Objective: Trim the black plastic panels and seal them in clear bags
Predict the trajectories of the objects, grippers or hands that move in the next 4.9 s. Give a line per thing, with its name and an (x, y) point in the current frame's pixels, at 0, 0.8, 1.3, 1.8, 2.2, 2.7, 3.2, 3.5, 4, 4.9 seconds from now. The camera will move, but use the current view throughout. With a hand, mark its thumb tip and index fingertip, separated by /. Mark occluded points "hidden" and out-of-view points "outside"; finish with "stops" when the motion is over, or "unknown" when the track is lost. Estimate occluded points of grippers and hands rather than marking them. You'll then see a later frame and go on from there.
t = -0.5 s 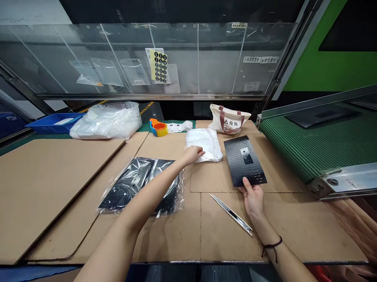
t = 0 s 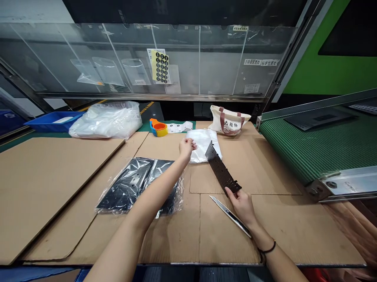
black perforated plastic panel: (222, 169) (219, 175) (212, 187) (216, 183) (223, 180) (220, 182) (218, 183) (219, 179) (209, 178) (216, 181)
clear plastic bag: (200, 146) (201, 146) (202, 148) (201, 149) (202, 147) (202, 148) (203, 150) (203, 152) (206, 168) (213, 179)
left hand: (200, 141)/(197, 140) (202, 149)/(199, 151) (201, 150)/(198, 153) (203, 151)/(195, 157) (201, 157)/(200, 156) (197, 159)/(203, 155) (201, 160)/(204, 158) (208, 167)/(211, 166) (217, 189)/(226, 179) (203, 212)/(218, 195)
right hand: (225, 189)/(231, 199) (234, 186)/(234, 182) (234, 197)/(233, 194) (234, 194)/(234, 190) (237, 195)/(235, 190) (236, 194)/(238, 191) (227, 196)/(227, 193) (221, 198)/(223, 195) (210, 210)/(212, 208) (206, 210)/(207, 214)

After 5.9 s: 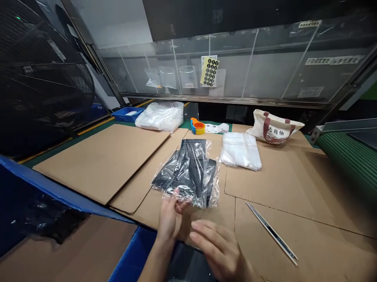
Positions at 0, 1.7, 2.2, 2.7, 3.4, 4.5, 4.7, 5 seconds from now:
black perforated plastic panel: (192, 170) (200, 178) stops
clear plastic bag: (193, 170) (201, 178) stops
black perforated plastic panel: hidden (354, 133) (219, 227) (200, 232) (198, 243) (199, 240) stops
silver utility knife: (272, 233) (272, 233) (272, 233) (263, 212) (223, 204) (224, 204) (221, 212) (225, 200)
right hand: (209, 240)/(196, 229) (354, 148)/(359, 143) (270, 232)/(262, 218) (263, 219)/(257, 216) (235, 215)/(223, 196) (236, 218)/(225, 196) (235, 222)/(224, 204) (237, 211)/(228, 195)

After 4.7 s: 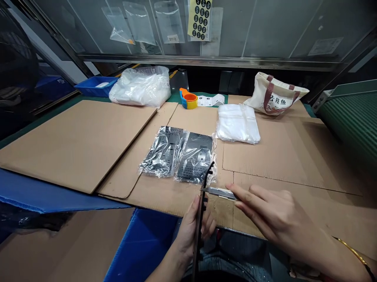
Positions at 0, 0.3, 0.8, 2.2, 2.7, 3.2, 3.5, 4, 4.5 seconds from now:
black perforated plastic panel: (200, 221) (200, 222) (201, 220) (251, 205) (255, 199) (258, 196) (253, 194) (247, 193) (245, 193)
silver utility knife: (224, 193) (228, 179) (229, 187) hidden hidden hidden hidden hidden hidden
left hand: (198, 196)/(207, 208) (199, 195)/(209, 206) (200, 196)/(208, 206) (200, 212)/(217, 197) (203, 193)/(218, 188) (206, 188)/(218, 187) (201, 180)/(205, 170) (199, 180)/(203, 170) (202, 183)/(201, 171)
right hand: (241, 203)/(226, 184) (242, 191)/(230, 174) (244, 201)/(230, 181) (294, 197)/(278, 196) (303, 190)/(278, 189) (313, 190)/(281, 186) (316, 194)/(276, 192) (315, 196)/(274, 197) (300, 194)/(274, 195)

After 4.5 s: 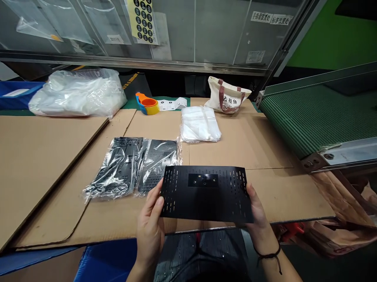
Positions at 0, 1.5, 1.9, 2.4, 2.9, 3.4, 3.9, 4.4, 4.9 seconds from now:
black perforated plastic panel: (204, 193) (217, 196) (217, 199) (216, 196) (215, 194) (212, 193) (207, 196) (208, 198) (205, 197)
left hand: (161, 195)/(161, 182) (178, 231)/(152, 206) (178, 230)/(150, 209) (181, 231)/(153, 206) (187, 232)/(157, 209) (182, 222)/(154, 199) (178, 220)/(150, 200) (177, 220)/(150, 199) (175, 214)/(151, 194)
right hand: (246, 182)/(229, 188) (245, 192)/(255, 175) (261, 193)/(259, 180) (241, 190)/(249, 170) (236, 186)/(241, 168) (235, 191)/(241, 170) (240, 194)/(246, 174) (246, 198)/(252, 181) (239, 200)/(259, 177)

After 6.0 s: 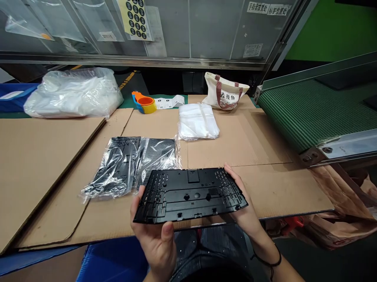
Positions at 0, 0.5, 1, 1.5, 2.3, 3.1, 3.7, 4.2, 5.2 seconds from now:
black perforated plastic panel: (191, 195) (192, 194) (196, 192) (197, 192) (199, 191) (197, 191) (194, 191) (192, 193) (239, 131)
left hand: (170, 215)/(136, 197) (170, 215)/(138, 197) (172, 213)/(141, 199) (173, 212)/(143, 197) (172, 211)/(145, 194) (168, 209)/(143, 188) (168, 211)/(140, 191) (167, 210)/(139, 190) (194, 134)/(195, 138)
right hand: (221, 193)/(226, 167) (221, 201)/(230, 168) (222, 207)/(244, 167) (223, 204)/(248, 172) (222, 202)/(235, 171) (223, 206)/(222, 203) (227, 202)/(222, 202) (235, 200)/(221, 193) (248, 141)/(246, 141)

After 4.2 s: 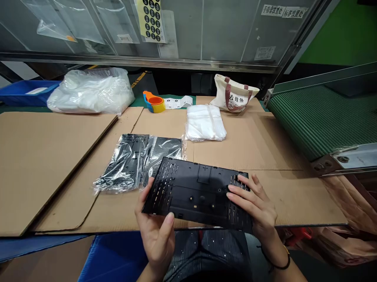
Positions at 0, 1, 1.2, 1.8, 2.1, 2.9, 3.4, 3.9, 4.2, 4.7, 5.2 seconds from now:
black perforated plastic panel: (198, 193) (247, 134) (248, 136) (249, 135) (248, 135) (246, 135) (243, 137) (242, 137) (239, 137) (229, 141) (244, 133)
left hand: (173, 208)/(148, 186) (201, 135)/(201, 138) (200, 135)/(201, 138) (198, 138)/(195, 136) (196, 130)/(197, 133) (201, 130)/(198, 127) (198, 127)/(199, 129) (202, 133)/(199, 131) (204, 129)/(200, 126) (202, 116)/(198, 115) (194, 110)/(190, 115)
right hand: (242, 204)/(228, 196) (256, 145)/(253, 144) (257, 145)/(255, 144) (258, 145)/(256, 144) (257, 145)/(256, 143) (254, 147)/(252, 144) (248, 149)/(248, 146) (248, 149)/(248, 146) (244, 152)/(242, 152) (234, 156)/(233, 159) (250, 148)/(248, 145)

